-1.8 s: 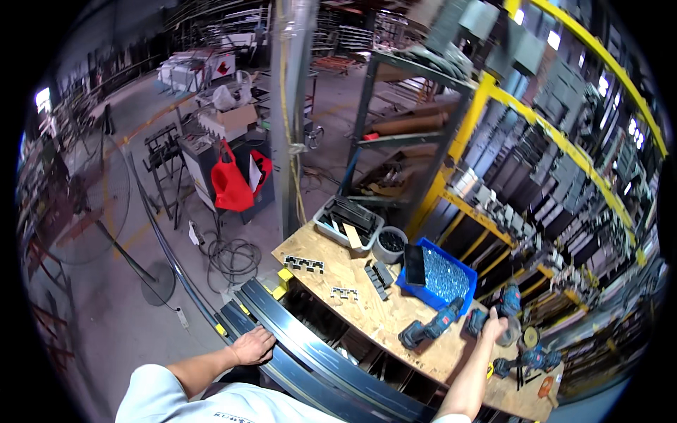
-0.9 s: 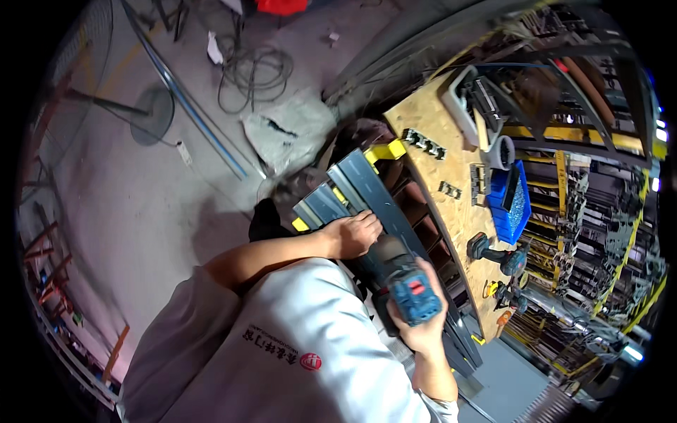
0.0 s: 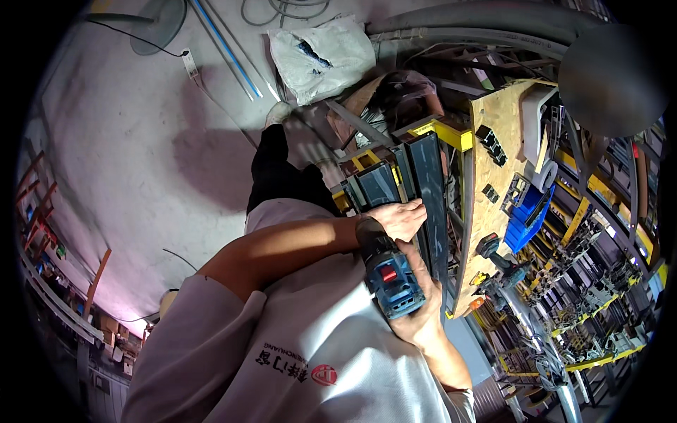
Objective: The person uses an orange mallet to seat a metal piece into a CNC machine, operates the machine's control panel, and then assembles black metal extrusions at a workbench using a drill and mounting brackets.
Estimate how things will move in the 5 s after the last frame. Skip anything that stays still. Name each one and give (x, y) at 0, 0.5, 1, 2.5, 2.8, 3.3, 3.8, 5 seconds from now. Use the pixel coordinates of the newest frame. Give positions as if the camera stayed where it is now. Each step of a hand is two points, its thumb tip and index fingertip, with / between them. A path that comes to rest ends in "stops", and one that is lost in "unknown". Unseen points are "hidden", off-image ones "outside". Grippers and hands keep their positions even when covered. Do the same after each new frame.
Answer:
blue cordless drill with long bit: (390, 276) (381, 268) (383, 251) (426, 226) (423, 212) (459, 241) (451, 238) (434, 202)
left hand: (407, 230)/(414, 216) (410, 234)/(421, 219) (413, 235)/(424, 223) (412, 225)/(424, 213) (416, 212)/(423, 202) (423, 245)/(427, 236) (419, 249)/(419, 246) (416, 206)/(430, 211)
right hand: (379, 292)/(402, 243) (376, 280)/(390, 227) (386, 275)/(395, 222) (418, 241)/(431, 189) (419, 235)/(430, 182) (441, 259)/(466, 204) (436, 258)/(459, 203) (433, 225)/(440, 171)

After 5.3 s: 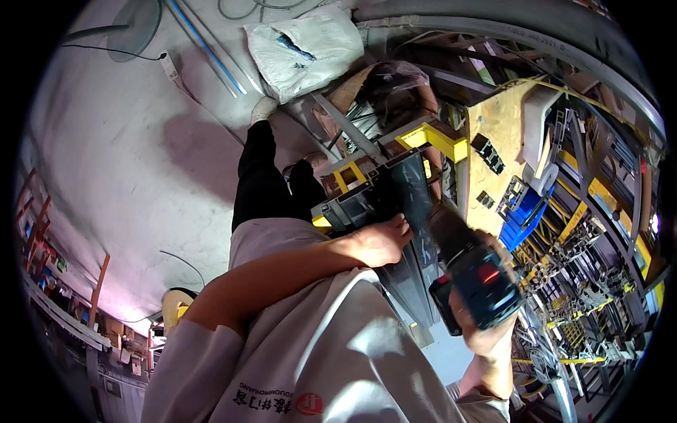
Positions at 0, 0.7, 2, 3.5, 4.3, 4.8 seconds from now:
blue cordless drill with long bit: (476, 275) (486, 242) (551, 340) (493, 288) stops
long black metal extrusion: (416, 209) (416, 209) (416, 209) (422, 262) (439, 228) (439, 217)
left hand: (385, 255)/(386, 246) (385, 255)/(382, 244) (372, 244)/(373, 234) (420, 253)/(430, 244) (437, 228)/(444, 217) (442, 194)/(453, 191)
right hand: (457, 294)/(484, 234) (463, 271)/(478, 216) (499, 362)/(519, 314) (492, 278)/(496, 269) (436, 289)/(447, 294) (441, 287)/(451, 283)

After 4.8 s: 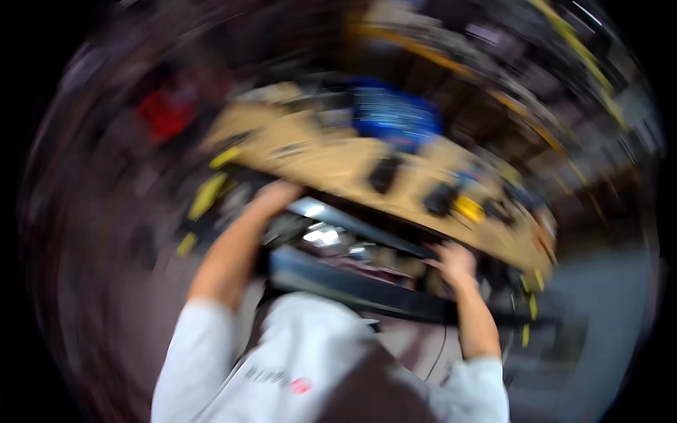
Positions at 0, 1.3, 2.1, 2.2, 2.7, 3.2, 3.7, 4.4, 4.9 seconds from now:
long black metal extrusion: (365, 228) (351, 241) (351, 241) (351, 241) (351, 241) (351, 241) (351, 241) (351, 241) hidden
long black metal extrusion: (362, 289) (382, 306) (324, 297) (324, 296) (357, 297) (441, 202) (441, 202) (441, 202) hidden
left hand: (281, 211)/(289, 201) (240, 288)/(247, 270) (249, 286)/(246, 279) (253, 287)/(250, 280) (324, 305)/(334, 291) (357, 354)/(357, 351) outside outside outside
right hand: (428, 263)/(438, 247) (417, 320)/(426, 297) (409, 318)/(404, 310) (409, 315)/(404, 307) (380, 314)/(385, 299) (292, 420)/(288, 422) outside/(426, 419) outside outside

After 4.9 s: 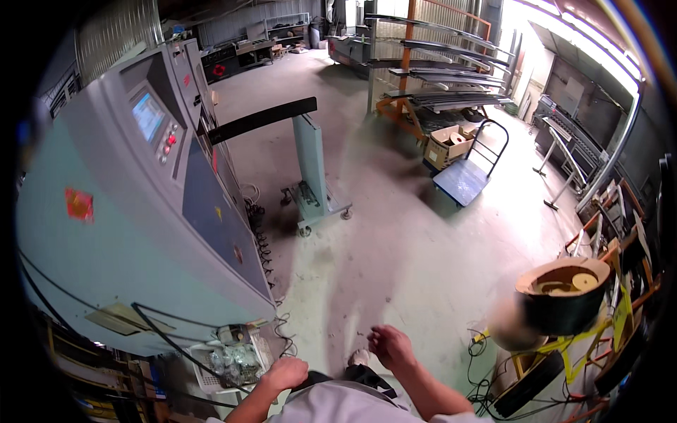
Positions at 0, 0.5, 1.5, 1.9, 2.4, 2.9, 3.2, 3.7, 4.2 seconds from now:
black metal bar: (262, 117) (262, 117) (270, 118) (268, 123) (269, 127) (263, 127) (244, 133) (247, 132) (250, 129)
left hand: (304, 374)/(300, 375) (291, 243)/(289, 247) (273, 163)/(273, 169) (259, 161)/(258, 166) (254, 161)/(252, 166) (243, 165)/(243, 169) (229, 160)/(232, 164) (167, 59)/(165, 63) (164, 56)/(160, 60)
right hand: (379, 330)/(375, 331) (320, 188)/(317, 193) (255, 121)/(257, 117) (258, 128)/(263, 125) (258, 130)/(259, 130) (257, 130)/(255, 130) (259, 129)/(263, 130) (242, 132)/(245, 138) (241, 131)/(243, 138)

